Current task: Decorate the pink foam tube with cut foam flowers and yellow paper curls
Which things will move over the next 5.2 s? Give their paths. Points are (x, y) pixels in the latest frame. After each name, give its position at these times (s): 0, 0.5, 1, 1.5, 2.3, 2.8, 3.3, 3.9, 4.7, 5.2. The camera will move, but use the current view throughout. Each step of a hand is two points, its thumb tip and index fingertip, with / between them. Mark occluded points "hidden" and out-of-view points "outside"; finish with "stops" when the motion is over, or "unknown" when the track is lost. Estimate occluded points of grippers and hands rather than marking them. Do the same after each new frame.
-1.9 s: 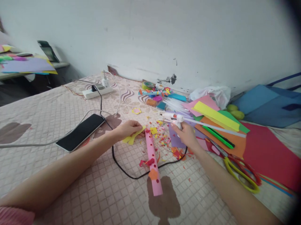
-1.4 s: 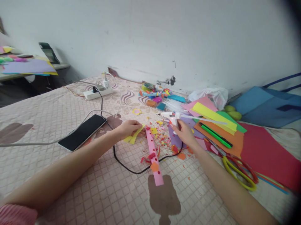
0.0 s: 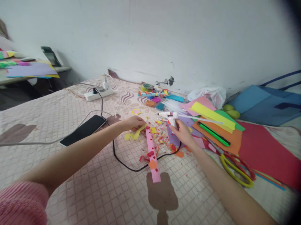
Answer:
yellow paper curl strip: (135, 134) (134, 134) (134, 134) (134, 134) (132, 135) (132, 135) (132, 135) (131, 136) (138, 142) (141, 141)
left hand: (148, 125)/(147, 127) (148, 126)/(147, 128) (149, 126)/(147, 128) (149, 126)/(146, 128) (139, 126)/(138, 122) (135, 126)/(134, 124) (128, 141)/(127, 134) (123, 139)/(124, 140) (139, 152)/(137, 155) (146, 152)/(145, 155)
right hand: (170, 126)/(171, 121) (170, 126)/(171, 121) (171, 126)/(171, 121) (171, 125)/(171, 122) (171, 124)/(172, 122) (168, 121)/(169, 118) (174, 127)/(175, 121) (168, 140)/(165, 133) (139, 153)/(139, 150) (146, 151)/(146, 151)

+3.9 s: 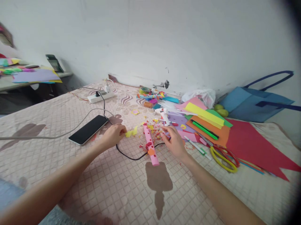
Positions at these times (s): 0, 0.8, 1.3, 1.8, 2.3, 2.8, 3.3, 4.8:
yellow paper curl strip: (131, 132) (137, 136) (140, 135) (151, 131) (146, 139) (149, 138) (150, 123) (135, 129)
left hand: (125, 134)/(125, 136) (138, 143)/(136, 146) (144, 143)/(144, 146) (143, 139)/(142, 140) (140, 131)/(139, 131) (138, 128)/(150, 129) (134, 126)/(139, 122) (132, 137)/(130, 131)
right hand: (163, 134)/(160, 128) (138, 144)/(138, 141) (145, 142)/(144, 141) (156, 135)/(156, 135) (153, 143)/(152, 144) (156, 142)/(156, 144) (155, 125)/(156, 125) (150, 150)/(156, 146)

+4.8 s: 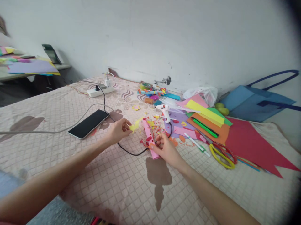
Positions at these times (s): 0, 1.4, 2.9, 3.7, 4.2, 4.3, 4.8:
pink decorated foam tube: (150, 139) (145, 129) (144, 130) (144, 130) (142, 129) stops
yellow paper curl strip: (135, 125) (139, 115) (141, 115) (150, 129) (150, 128) (151, 127) (150, 124)
left hand: (133, 132)/(131, 127) (145, 127)/(146, 128) (144, 128)/(145, 129) (143, 127)/(145, 128) (141, 127)/(143, 127) stops
right hand: (151, 145)/(156, 142) (146, 139)/(152, 138) (153, 135)/(153, 128) (151, 138)/(152, 135) (152, 136)/(155, 136) (152, 135)/(155, 135) (153, 134)/(156, 134)

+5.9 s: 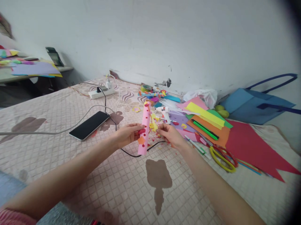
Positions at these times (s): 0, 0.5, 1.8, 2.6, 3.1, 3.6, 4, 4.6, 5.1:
pink decorated foam tube: (145, 129) (150, 136) (143, 134) (147, 131) (145, 135) (145, 135) (144, 131) stops
yellow paper curl strip: (153, 124) (147, 121) (138, 119) (132, 113) (130, 124) (131, 125) (133, 111) (147, 119) (150, 120)
left hand: (145, 128)/(145, 128) (152, 135)/(150, 135) (144, 132)/(143, 132) (147, 130)/(146, 131) (145, 130)/(144, 131) (146, 130)/(144, 131) (145, 129)/(144, 130) stops
right hand: (155, 131)/(159, 131) (146, 131)/(151, 131) (148, 132)/(150, 131) (163, 125)/(163, 126) (134, 120)/(133, 123) (130, 122)/(131, 125) (139, 114)/(139, 116) (158, 126)/(156, 129) (159, 126)/(158, 130)

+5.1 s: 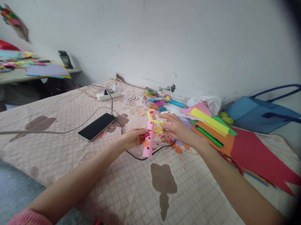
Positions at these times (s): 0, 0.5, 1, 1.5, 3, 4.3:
pink decorated foam tube: (150, 133) (150, 134) (153, 138) (145, 122) (139, 110) (141, 115)
yellow paper curl strip: (157, 124) (151, 125) (139, 123) (139, 109) (135, 95) (138, 104)
left hand: (149, 132)/(150, 132) (151, 133)/(151, 133) (153, 134)/(152, 135) (146, 122)/(144, 121) (139, 113)/(138, 112) (142, 114)/(140, 114)
right hand: (166, 130)/(164, 134) (158, 132)/(158, 134) (144, 126)/(143, 128) (173, 133)/(168, 132) (178, 147)/(174, 142) (178, 151)/(174, 149)

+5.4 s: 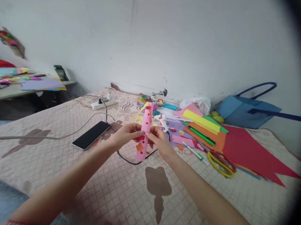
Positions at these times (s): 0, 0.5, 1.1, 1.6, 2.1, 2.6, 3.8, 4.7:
pink decorated foam tube: (145, 132) (156, 134) (158, 134) (155, 132) (148, 132) stops
yellow paper curl strip: (142, 110) (150, 116) (150, 119) (141, 121) (146, 113) (144, 116) (141, 125) (139, 125)
left hand: (145, 133)/(145, 132) (140, 132)/(140, 126) (149, 130)/(146, 129) (140, 129)/(137, 130) (137, 133)/(135, 133) (144, 134)/(139, 125) (142, 134)/(141, 133) (142, 139)/(142, 140)
right hand: (146, 132)/(148, 134) (157, 134)/(158, 134) (159, 134)/(160, 135) (156, 134)/(157, 134) (149, 132)/(152, 135) stops

